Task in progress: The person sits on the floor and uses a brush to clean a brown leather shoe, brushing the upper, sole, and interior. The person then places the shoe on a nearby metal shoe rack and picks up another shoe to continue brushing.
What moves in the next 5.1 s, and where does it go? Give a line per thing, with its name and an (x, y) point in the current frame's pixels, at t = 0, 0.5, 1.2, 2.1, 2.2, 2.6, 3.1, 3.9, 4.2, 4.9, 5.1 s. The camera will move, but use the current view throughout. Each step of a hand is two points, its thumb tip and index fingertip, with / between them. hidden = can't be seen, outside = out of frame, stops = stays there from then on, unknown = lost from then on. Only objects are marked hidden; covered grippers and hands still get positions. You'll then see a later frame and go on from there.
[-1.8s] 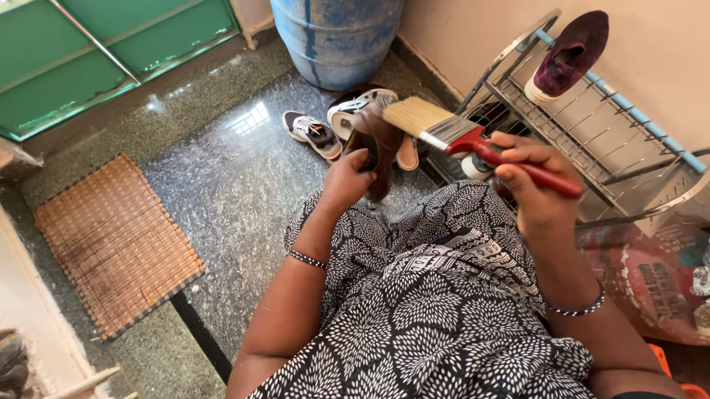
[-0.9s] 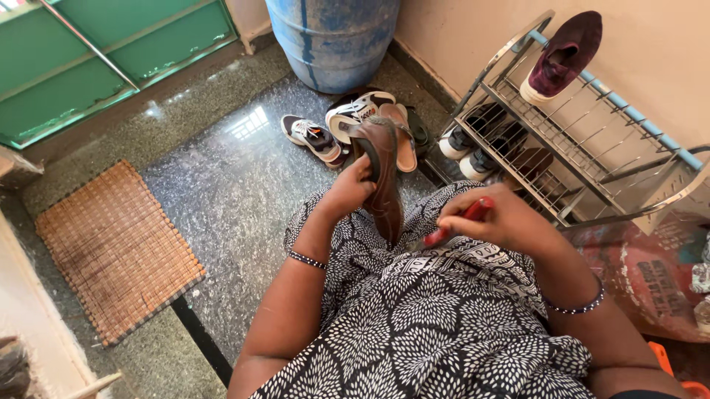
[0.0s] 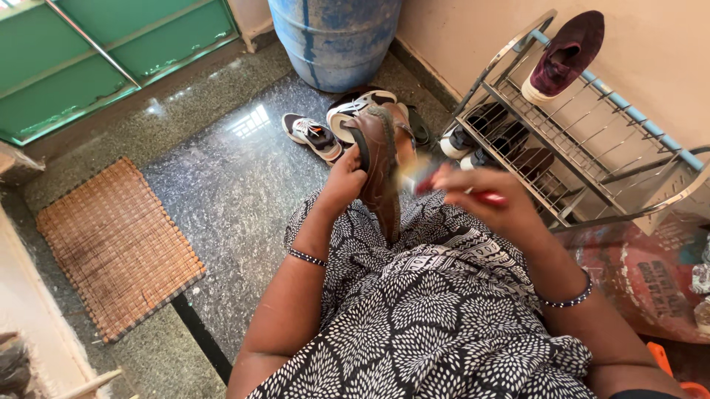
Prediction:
brown leather lace-up shoe: (379, 164) (376, 166) (371, 135) (372, 147) (371, 152) (377, 148) (383, 152) (409, 181) (415, 190) (407, 189) (402, 188)
red-handled paintbrush: (442, 185) (448, 228) (427, 178) (468, 165) (477, 154) (473, 154) (481, 136) (455, 147) (471, 147) (451, 162) (455, 164)
left hand: (365, 177)/(376, 139) (365, 176)/(374, 141) (330, 147)/(369, 135) (332, 146)/(370, 141) (335, 138)/(373, 134) (345, 146)/(372, 135) (350, 143)/(382, 136) (397, 158)/(394, 180) (405, 172)/(373, 154) (401, 160)/(408, 172) (395, 159)/(401, 166)
right hand: (449, 201)/(441, 184) (450, 244)/(441, 236) (446, 200)/(440, 195) (519, 167)/(504, 157) (536, 160)/(522, 145) (496, 178)/(502, 165) (499, 166)/(492, 147) (495, 160)/(482, 149) (518, 150)/(495, 147) (490, 161)/(471, 162) (489, 163)/(475, 161)

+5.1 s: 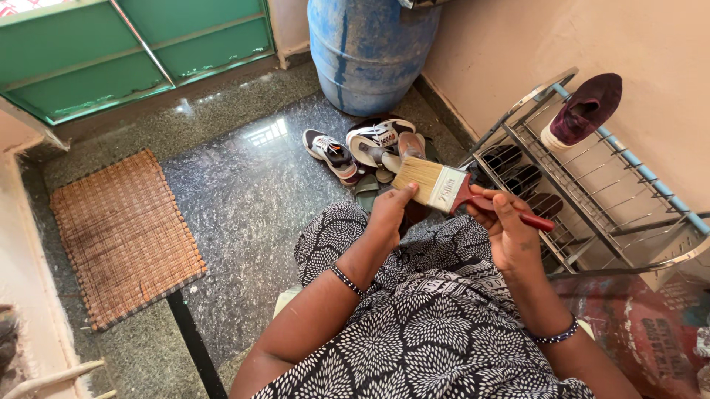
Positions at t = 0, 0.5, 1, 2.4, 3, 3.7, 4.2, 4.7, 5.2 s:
brown leather lace-up shoe: (415, 213) (400, 189) (425, 216) (409, 186) (398, 188) (397, 216) (399, 214) (421, 205) (419, 184)
red-handled paintbrush: (470, 195) (501, 179) (479, 186) (473, 231) (499, 201) (488, 206) (500, 194) stops
left hand: (412, 185)/(416, 192) (380, 167)/(405, 179) (429, 193)/(437, 200) (371, 167)/(388, 165) (365, 159)/(389, 158) (384, 170)/(408, 186) (393, 184)/(406, 192) (400, 199)/(406, 200) (426, 223)/(413, 219)
right hand: (503, 198)/(489, 195) (543, 189)/(529, 184) (501, 203)/(499, 191) (483, 241)/(474, 233) (504, 207)/(502, 197) (493, 212)/(500, 207) (500, 202)/(507, 200) (519, 194)/(527, 189) (536, 196)/(541, 193)

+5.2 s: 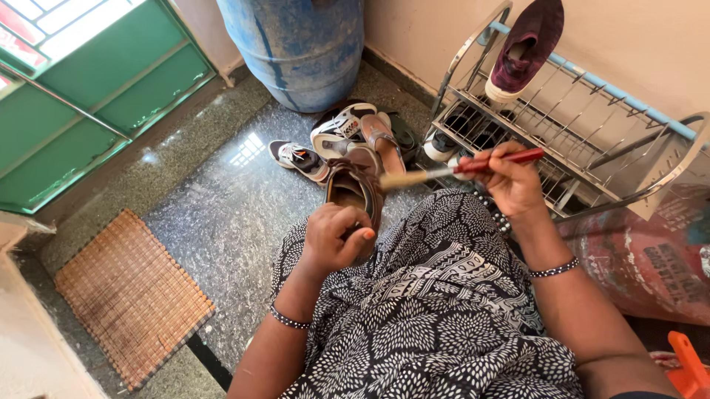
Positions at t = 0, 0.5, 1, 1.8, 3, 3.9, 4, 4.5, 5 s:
brown leather lace-up shoe: (357, 191) (359, 184) (357, 177) (381, 197) (350, 185) (370, 195) (380, 198) (386, 196) (379, 200)
red-handled paintbrush: (460, 168) (448, 170) (457, 157) (471, 156) (462, 170) (466, 186) (449, 199) (447, 213) (425, 211)
left hand: (373, 229)/(363, 227) (387, 235)/(371, 236) (386, 232)/(365, 237) (392, 240)/(375, 241) (359, 226)/(347, 224) (388, 248)/(369, 242) (395, 254)/(376, 249) (389, 241)/(373, 244) (367, 222)/(341, 178)
right hand: (492, 162)/(496, 159) (471, 168)/(473, 162) (470, 165)/(471, 157) (478, 160)/(477, 155) (463, 178)/(464, 173) (435, 210)/(415, 207) (414, 228)/(394, 223) (414, 234)/(397, 228) (400, 261)/(394, 253)

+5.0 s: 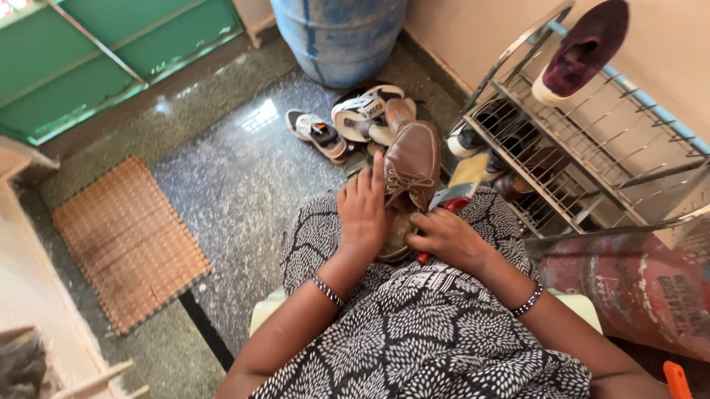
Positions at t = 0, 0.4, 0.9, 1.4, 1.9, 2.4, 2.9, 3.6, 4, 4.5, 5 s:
brown leather lace-up shoe: (408, 183) (405, 182) (397, 172) (384, 164) (388, 171) (398, 174) (410, 190) (394, 173) (383, 170) (384, 175) (367, 162)
red-handled paintbrush: (453, 202) (448, 206) (446, 214) (472, 208) (484, 173) (484, 160) (451, 177) (490, 181) (465, 210) (507, 154) (448, 200)
left hand: (391, 203)/(374, 154) (384, 185)/(390, 155) (376, 183)/(382, 156) (378, 185)/(378, 172) (382, 190)/(383, 182) (388, 196)/(392, 188) (399, 201)/(400, 199) (387, 197)/(382, 187) (371, 180)/(367, 174) (358, 180)/(357, 168) (338, 172)/(332, 170)
right hand: (419, 248)/(414, 240) (419, 247)/(412, 242) (424, 242)/(403, 237) (460, 230)/(465, 207) (496, 191)/(502, 181) (497, 196)/(498, 191) (466, 204)/(465, 198) (512, 203)/(513, 198) (497, 230)/(497, 234) (522, 179)/(525, 173) (480, 209)/(476, 196)

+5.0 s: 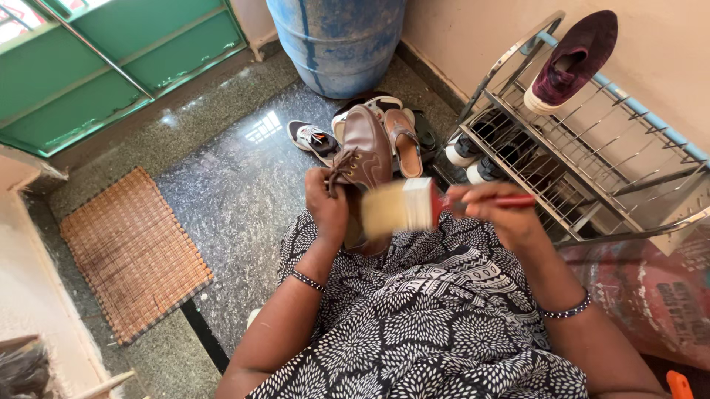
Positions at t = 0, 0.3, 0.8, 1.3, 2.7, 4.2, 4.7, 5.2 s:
brown leather lace-up shoe: (364, 168) (367, 185) (359, 179) (358, 190) (340, 159) (370, 174) (379, 166) (377, 184)
red-handled paintbrush: (442, 204) (486, 160) (479, 165) (477, 171) (471, 184) (450, 229) (531, 219) (485, 232)
left hand: (336, 178)/(330, 177) (339, 181)/(333, 178) (334, 183)/(328, 177) (340, 178)/(328, 179) (336, 185)/(352, 182) (355, 191)/(363, 196) (349, 183)/(341, 155) (361, 191)/(360, 163)
right hand: (473, 212)/(469, 200) (511, 184)/(512, 174) (495, 188)/(496, 176) (500, 188)/(501, 177) (485, 227)/(489, 217) (451, 238)/(446, 230) (515, 194)/(515, 187) (426, 237)/(413, 217)

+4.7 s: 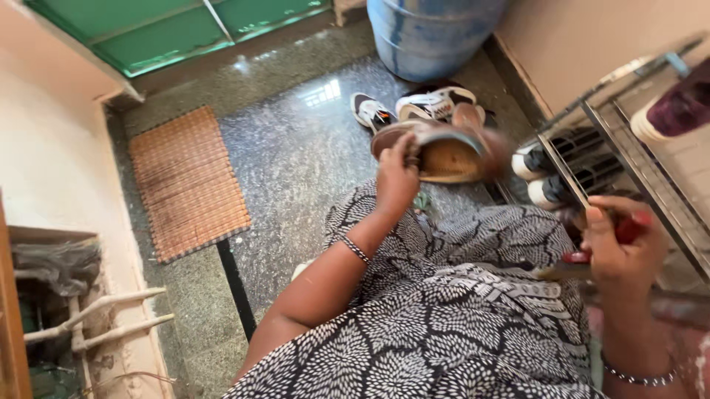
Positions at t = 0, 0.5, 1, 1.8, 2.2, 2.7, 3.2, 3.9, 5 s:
brown leather lace-up shoe: (442, 153) (437, 171) (548, 170) (590, 276) (581, 255) (579, 242) (596, 239) (605, 225) hidden
red-handled paintbrush: (605, 242) (540, 245) (577, 199) (596, 301) (566, 281) (546, 275) (546, 264) (544, 224) (566, 174)
left hand: (407, 164)/(405, 134) (419, 175)/(426, 146) (401, 157)/(395, 134) (383, 163)/(388, 152) (381, 160)/(387, 154) (378, 163)/(381, 161) (378, 164)/(382, 162) (379, 167)/(381, 167) (402, 180)/(399, 168)
right hand: (593, 211)/(595, 205) (474, 235)/(465, 213) (560, 213)/(575, 199) (577, 294)/(589, 296) (553, 271)/(557, 275) (552, 251)/(560, 249) (555, 237)/(561, 238) (539, 217)/(543, 212) (568, 189)/(570, 178)

